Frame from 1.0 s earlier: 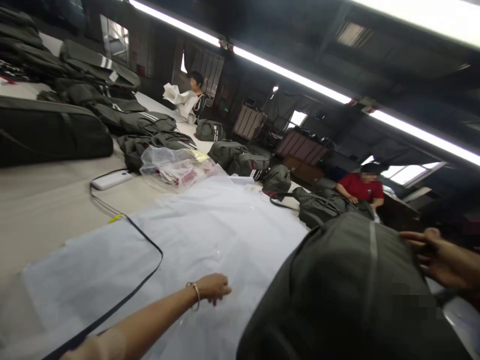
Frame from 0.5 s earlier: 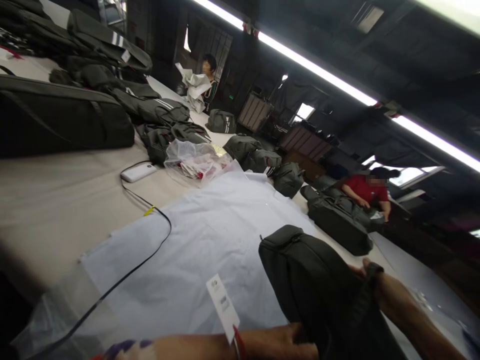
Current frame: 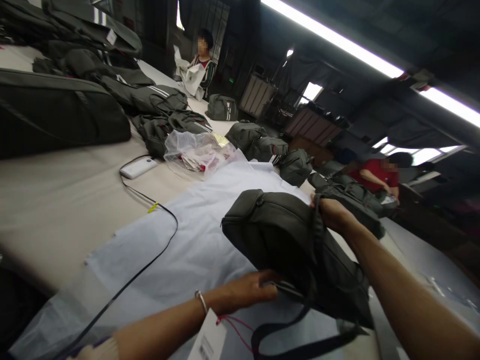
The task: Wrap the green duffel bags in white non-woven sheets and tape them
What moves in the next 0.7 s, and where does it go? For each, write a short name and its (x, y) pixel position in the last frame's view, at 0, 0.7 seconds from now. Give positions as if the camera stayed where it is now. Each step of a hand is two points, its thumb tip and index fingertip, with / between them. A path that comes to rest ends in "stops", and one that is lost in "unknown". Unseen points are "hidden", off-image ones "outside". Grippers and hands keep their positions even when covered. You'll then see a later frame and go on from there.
green duffel bag with white stripes: (296, 252) (270, 238)
left hand: (278, 293)/(288, 281) (217, 212)/(213, 213)
right hand: (305, 193)/(308, 205) (355, 266)/(352, 264)

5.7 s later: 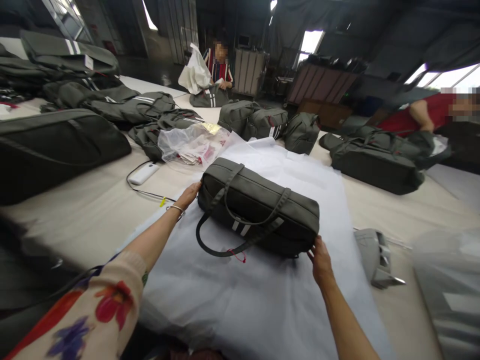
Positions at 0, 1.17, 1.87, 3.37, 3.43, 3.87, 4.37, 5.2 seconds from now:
green duffel bag with white stripes: (259, 208) (235, 205) (238, 206) (242, 205) (243, 205) (244, 205) (238, 198) (237, 193)
left hand: (205, 181)/(204, 184) (228, 256)/(245, 253) (208, 179)/(211, 183) (230, 191)/(235, 195) (231, 188)/(235, 192) (231, 186)/(237, 189) (228, 213)/(240, 207) (225, 243)/(227, 244)
right hand: (319, 235)/(313, 232) (237, 248)/(247, 226) (280, 212)/(289, 209) unknown

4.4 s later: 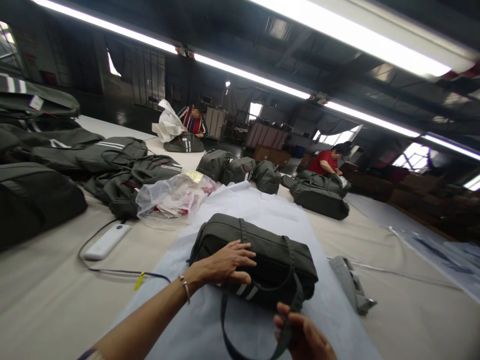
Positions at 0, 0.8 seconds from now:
left hand: (251, 279)/(257, 268) (273, 320)/(272, 320)
right hand: (314, 309)/(296, 299) (271, 262)/(277, 240)

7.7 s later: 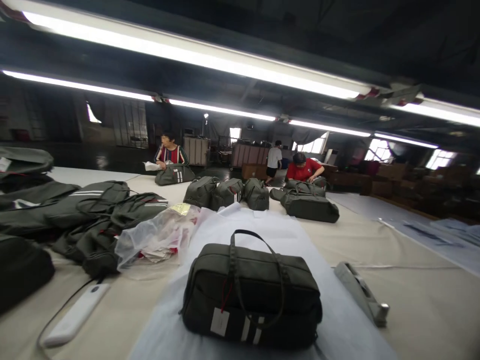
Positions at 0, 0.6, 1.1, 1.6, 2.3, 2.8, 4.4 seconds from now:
green duffel bag with white stripes: (253, 295) (244, 288) (231, 306) stops
white non-woven sheet: (251, 240) (251, 240) (251, 240) (237, 239) (237, 240) (236, 239) (239, 259)

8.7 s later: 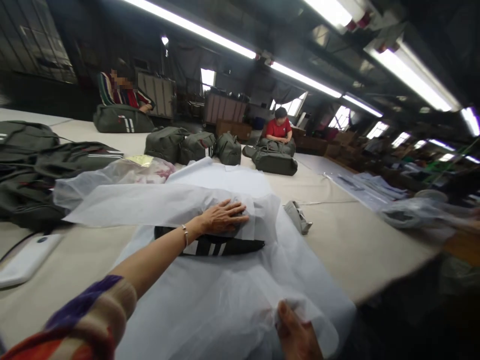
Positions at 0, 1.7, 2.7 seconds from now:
white non-woven sheet: (225, 255) (193, 228) (202, 213)
left hand: (234, 229)/(247, 219) (136, 264)/(153, 272) (220, 229)/(227, 212)
right hand: (276, 297)/(278, 289) (246, 198)/(246, 195) (246, 195)/(244, 195)

